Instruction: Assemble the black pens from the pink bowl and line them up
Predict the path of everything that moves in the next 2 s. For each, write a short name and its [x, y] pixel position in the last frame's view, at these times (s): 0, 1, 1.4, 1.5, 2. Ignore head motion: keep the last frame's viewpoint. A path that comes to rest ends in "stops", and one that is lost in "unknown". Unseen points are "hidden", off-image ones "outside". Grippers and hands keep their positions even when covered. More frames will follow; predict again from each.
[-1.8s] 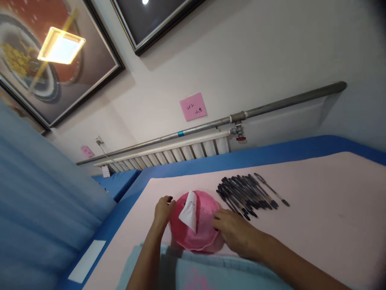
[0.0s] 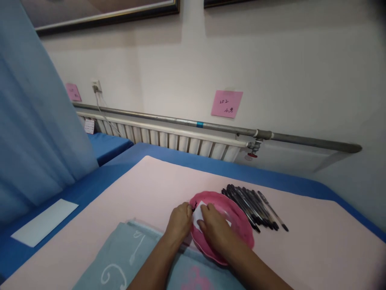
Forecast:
pink plastic bowl: [222, 227] [219, 218] [221, 220] [220, 217] [219, 215]
white tissue: [199, 215] [199, 199] [199, 193] [199, 192] [193, 202]

